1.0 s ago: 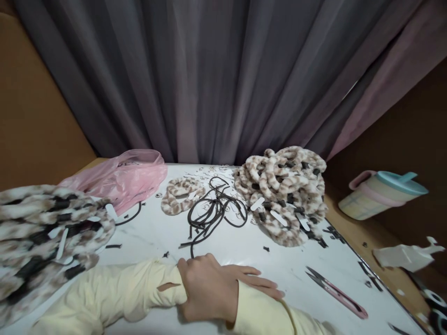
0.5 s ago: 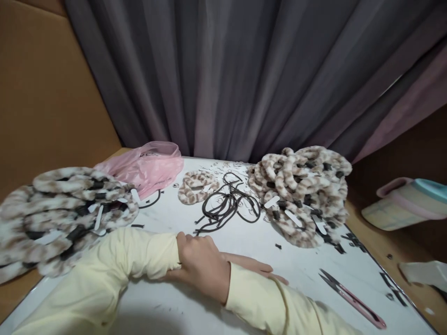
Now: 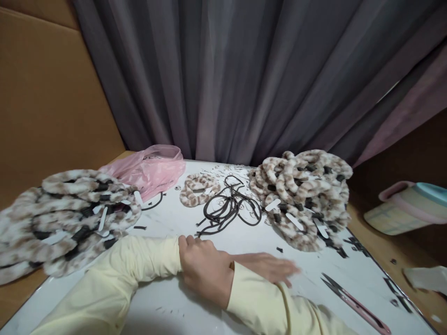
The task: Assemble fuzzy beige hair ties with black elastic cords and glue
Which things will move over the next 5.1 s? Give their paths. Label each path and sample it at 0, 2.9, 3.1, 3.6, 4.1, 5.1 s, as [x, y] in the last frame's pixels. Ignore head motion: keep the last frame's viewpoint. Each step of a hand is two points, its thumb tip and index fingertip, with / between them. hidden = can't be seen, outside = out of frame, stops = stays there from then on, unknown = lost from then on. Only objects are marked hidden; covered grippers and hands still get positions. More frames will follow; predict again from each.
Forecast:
fuzzy beige spotted hair tie: [201, 185] [199, 185] [217, 175] [244, 245] [233, 263] [215, 250]
right hand: [189, 267]/[183, 249] [199, 180]/[200, 178] [219, 167]/[217, 172] [263, 261]/[262, 257] [237, 242]/[228, 240] [242, 239]/[236, 233]

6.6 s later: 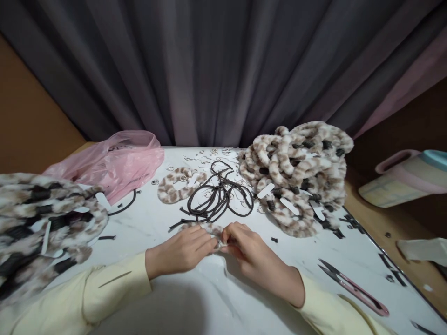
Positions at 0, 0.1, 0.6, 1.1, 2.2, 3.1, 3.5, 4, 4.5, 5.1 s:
left hand: [213, 249]/[214, 248] [212, 247]/[212, 248] [207, 237]/[213, 239] [219, 236]/[216, 236] [219, 228]/[210, 238] [219, 227]/[207, 240] [218, 228]/[207, 240] [219, 233]/[204, 245] [215, 236]/[202, 249] [219, 244]/[203, 257]
right hand: [228, 243]/[226, 247] [228, 242]/[225, 247] [233, 246]/[221, 252] [230, 243]/[220, 247] [231, 247]/[219, 243] [231, 259]/[220, 259] [230, 261]/[218, 259] [230, 259]/[218, 255] [229, 249]/[224, 260] [221, 242]/[234, 248]

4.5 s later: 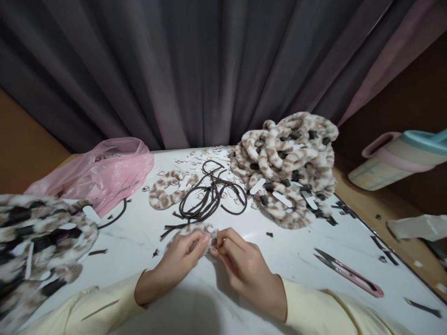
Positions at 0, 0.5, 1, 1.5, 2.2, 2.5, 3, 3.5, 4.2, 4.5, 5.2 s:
fuzzy beige spotted hair tie: [201, 237] [201, 242] [199, 246] [202, 237] [206, 246] [210, 244] [213, 250] [200, 268] [201, 271] [205, 267] [222, 272]
left hand: [209, 237]/[196, 253] [213, 246]/[198, 260] [209, 231]/[200, 243] [211, 233]/[209, 244] [211, 233]/[201, 246] [216, 246]/[218, 242] [213, 240]/[208, 251] [214, 227]/[202, 239] [214, 225]/[199, 234] [216, 228]/[203, 241] [218, 262]/[216, 274]
right hand: [221, 250]/[218, 262] [215, 243]/[228, 248] [216, 270]/[211, 273] [227, 244]/[222, 255] [218, 280]/[214, 282] [223, 237]/[228, 246] [228, 227]/[233, 233] [238, 285]/[219, 276] [231, 268]/[219, 279] [239, 242]/[234, 255] [224, 241]/[230, 241]

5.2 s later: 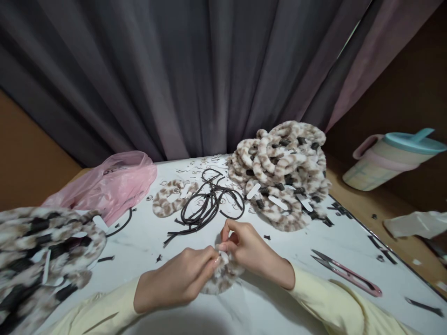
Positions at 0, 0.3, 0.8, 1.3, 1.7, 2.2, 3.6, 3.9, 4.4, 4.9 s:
fuzzy beige spotted hair tie: [220, 273] [215, 268] [208, 263] [208, 258] [219, 262] [232, 271] [227, 212] [227, 210] [224, 212] [215, 199]
left hand: [216, 263]/[215, 274] [219, 254]/[218, 254] [220, 238]/[216, 237] [212, 237]/[213, 241] [214, 255]/[219, 256] unknown
right hand: [222, 244]/[226, 243] [223, 239]/[225, 238] [224, 230]/[226, 232] [229, 238]/[225, 250] [220, 231]/[227, 233] [218, 258]/[226, 250] [245, 222]/[235, 227] [244, 217]/[237, 225] [246, 219]/[241, 218] [239, 218]/[237, 224]

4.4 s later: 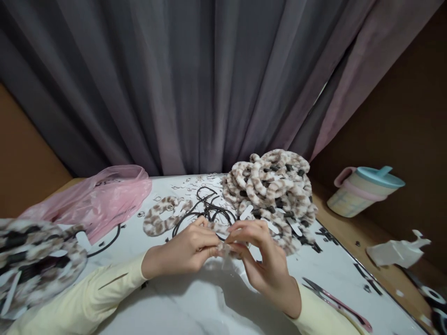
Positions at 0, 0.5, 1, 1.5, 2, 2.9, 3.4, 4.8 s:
fuzzy beige spotted hair tie: [219, 234] [211, 220] [205, 222] [217, 255] [215, 250] [227, 265] [234, 303] [203, 271]
left hand: [224, 245]/[209, 260] [209, 240]/[204, 252] [213, 250]/[207, 252] [210, 258]/[194, 268] [211, 258]/[195, 270] [217, 255]/[209, 263] [222, 283]/[213, 281] [208, 304]/[209, 261]
right hand: [239, 242]/[235, 241] [232, 241]/[231, 246] [232, 243]/[233, 252] [236, 280]/[216, 270] [227, 253]/[217, 253] [216, 266]/[227, 268] [227, 308]/[226, 312] [206, 290]/[209, 293]

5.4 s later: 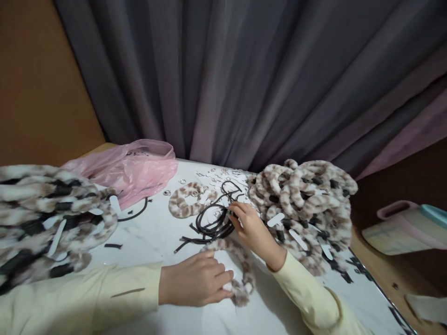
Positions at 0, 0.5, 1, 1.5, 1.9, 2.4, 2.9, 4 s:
fuzzy beige spotted hair tie: [232, 268] [233, 279] [228, 268] [226, 262] [237, 259] [267, 281] [277, 262] [284, 271]
black elastic cord: hidden [209, 231] [251, 296] [245, 278] [268, 265] [289, 258] [291, 253] [301, 307]
left hand: [231, 297]/[228, 281] [230, 297]/[225, 281] [229, 294]/[225, 283] [229, 293]/[228, 271] [242, 270]/[240, 268] [282, 252]/[273, 263] [281, 257]/[270, 255] [268, 263]/[287, 268]
right hand: [231, 218]/[224, 213] [209, 227]/[207, 232] [275, 281]/[272, 281] [252, 287]/[238, 286] [277, 269]/[267, 267] [303, 260]/[291, 262] [301, 256]/[290, 254] [284, 249]/[268, 247]

